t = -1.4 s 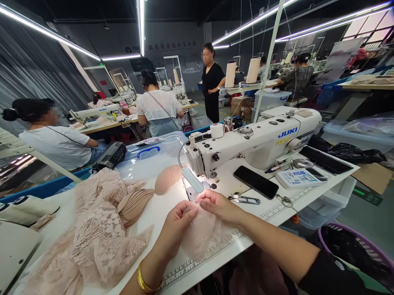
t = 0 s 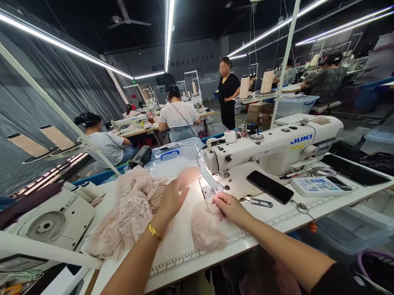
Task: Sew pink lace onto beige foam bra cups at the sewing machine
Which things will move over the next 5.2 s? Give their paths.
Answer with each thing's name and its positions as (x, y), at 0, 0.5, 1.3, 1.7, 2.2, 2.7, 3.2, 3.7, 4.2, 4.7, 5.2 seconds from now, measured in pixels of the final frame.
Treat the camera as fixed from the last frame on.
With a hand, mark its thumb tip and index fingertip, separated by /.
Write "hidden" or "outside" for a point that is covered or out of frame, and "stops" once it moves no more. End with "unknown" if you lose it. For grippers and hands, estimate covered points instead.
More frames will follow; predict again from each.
pink lace piece: (208, 227) (208, 227) (215, 235) (199, 206) (191, 194) (189, 197) (189, 195) (196, 186) (197, 188) (197, 185) (195, 206)
beige foam bra cup: (189, 175) (191, 174) (207, 233) (198, 208) (193, 193) hidden hidden hidden hidden hidden (195, 206)
left hand: (187, 188)/(185, 183) (184, 171)/(182, 171) (216, 225)/(218, 197) (189, 207)/(190, 212) (205, 204)/(208, 210) (212, 199)/(214, 203) (213, 197)/(216, 201) (213, 190)/(214, 194) (211, 191)/(217, 194) (205, 188)/(209, 192) (180, 220)/(179, 207)
right hand: (211, 198)/(214, 205) (212, 199)/(216, 207) (217, 227)/(214, 230) (212, 204)/(207, 210) (221, 197)/(216, 203) (225, 196)/(221, 200) (225, 195)/(220, 200) (228, 192)/(223, 196) (228, 194)/(226, 198) (227, 193)/(223, 197) (209, 205)/(207, 194)

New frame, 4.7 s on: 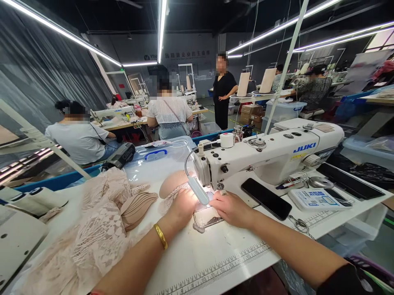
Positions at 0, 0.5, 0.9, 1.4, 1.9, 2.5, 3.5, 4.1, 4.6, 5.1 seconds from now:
pink lace piece: (185, 197) (179, 231) (180, 253) (196, 262) (203, 260) (201, 253) (229, 233) (227, 232) (214, 221) (212, 218)
beige foam bra cup: hidden (180, 233) (185, 266) (200, 273) (206, 263) (201, 256) (218, 221) (218, 220) (210, 213) (209, 213)
left hand: (194, 201)/(199, 206) (159, 249)/(159, 230) (179, 256)/(184, 239) (188, 249)/(191, 238) (190, 242)/(196, 233) (214, 286)/(217, 266) (208, 235)/(216, 238) (208, 234)/(216, 238) (206, 217)/(207, 223) unknown
right hand: (219, 206)/(215, 212) (198, 232)/(196, 212) outside/(193, 270) (206, 267)/(198, 245) (213, 260)/(211, 222) (221, 251)/(214, 213) (223, 202)/(215, 206) (224, 201)/(217, 207) (223, 203)/(217, 210) (226, 203)/(225, 212)

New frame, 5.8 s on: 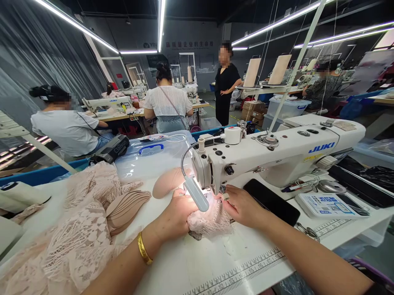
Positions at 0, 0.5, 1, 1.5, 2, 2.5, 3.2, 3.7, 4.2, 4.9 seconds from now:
pink lace piece: (209, 217) (202, 215) (202, 216) (206, 216) (203, 214) (203, 215) (205, 214) (204, 214) (206, 211) (194, 202)
beige foam bra cup: (204, 215) (201, 216) (200, 221) (205, 221) (203, 218) (203, 218) (204, 217) (204, 216) (206, 213) (194, 202)
left hand: (197, 217)/(200, 220) (204, 225)/(197, 215) (195, 237)/(200, 228) (188, 224)/(196, 232) (188, 217)/(200, 220) (189, 216)/(196, 219) (187, 219)/(196, 218) (191, 217)/(198, 220) (193, 214)/(198, 217) (206, 234)/(210, 231)
right hand: (224, 199)/(218, 203) (215, 212)/(215, 218) (224, 203)/(221, 213) (215, 210)/(213, 218) (214, 205)/(211, 206) unknown

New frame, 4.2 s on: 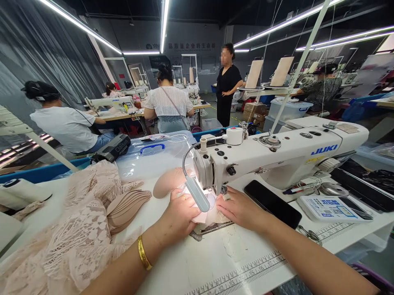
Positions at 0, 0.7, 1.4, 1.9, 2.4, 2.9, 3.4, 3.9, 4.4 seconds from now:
pink lace piece: (206, 211) (195, 203) (186, 191) (185, 193) (176, 192) stops
beige foam bra cup: (206, 213) (195, 203) (188, 193) (185, 192) (175, 191) stops
pink lace piece: hidden hidden hidden hidden (73, 291) (144, 274) (168, 272) outside outside
left hand: (194, 214)/(198, 217) (206, 235)/(210, 231) (201, 213)/(205, 216) (207, 242)/(207, 232) (114, 281)/(131, 274) (126, 274)/(129, 254) (152, 270)/(147, 263) (156, 288)/(154, 282) (173, 264)/(172, 267)
right hand: (219, 204)/(223, 212) (221, 223)/(217, 230) (219, 209)/(213, 213) (220, 207)/(211, 208) (202, 247)/(197, 251) (175, 267)/(167, 249) outside outside/(187, 279) (202, 278)/(209, 262)

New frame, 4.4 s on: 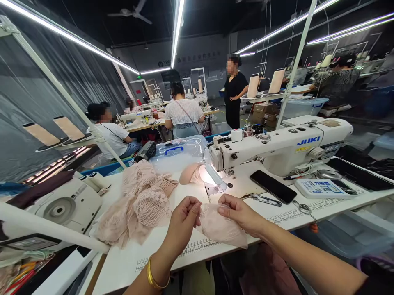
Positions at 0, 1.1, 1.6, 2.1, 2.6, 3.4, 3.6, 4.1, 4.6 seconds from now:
pink lace piece: (222, 225) (225, 221) (226, 221) (226, 222) (227, 224) (218, 219) (216, 224) (216, 222) (222, 214)
beige foam bra cup: hidden hidden hidden hidden hidden (170, 183) (170, 183) (167, 186) (203, 208)
left hand: (202, 202)/(201, 208) (206, 196)/(202, 191) (202, 191)/(202, 191) (202, 193)/(206, 213) (219, 209)/(215, 212) (211, 207)/(202, 213) (210, 208)/(201, 213) (163, 176)/(160, 176) (202, 197)/(202, 202)
right hand: (218, 209)/(222, 210) (223, 203)/(227, 206) (224, 203)/(228, 206) (224, 204)/(227, 206) (223, 207)/(226, 208) (225, 205)/(226, 208) (224, 199)/(227, 205) (216, 198)/(220, 204) (225, 186)/(220, 196)

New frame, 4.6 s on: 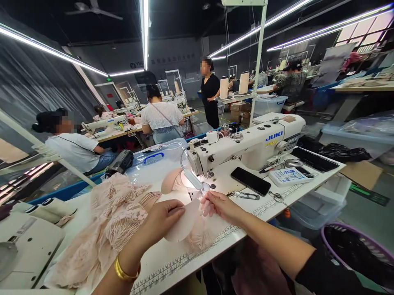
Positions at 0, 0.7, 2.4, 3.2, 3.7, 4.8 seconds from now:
pink lace piece: (206, 223) (210, 230) (183, 198) (182, 204) (182, 204) (188, 195)
beige foam bra cup: (183, 223) (186, 230) (183, 200) (187, 200) (187, 200) (199, 196)
left hand: (183, 209)/(184, 214) (185, 216)/(180, 217) (200, 208)/(200, 212) (200, 206)/(202, 207) (201, 207)/(203, 207) (200, 195)/(198, 200)
right hand: (206, 192)/(203, 203) (192, 211)/(191, 214) unknown

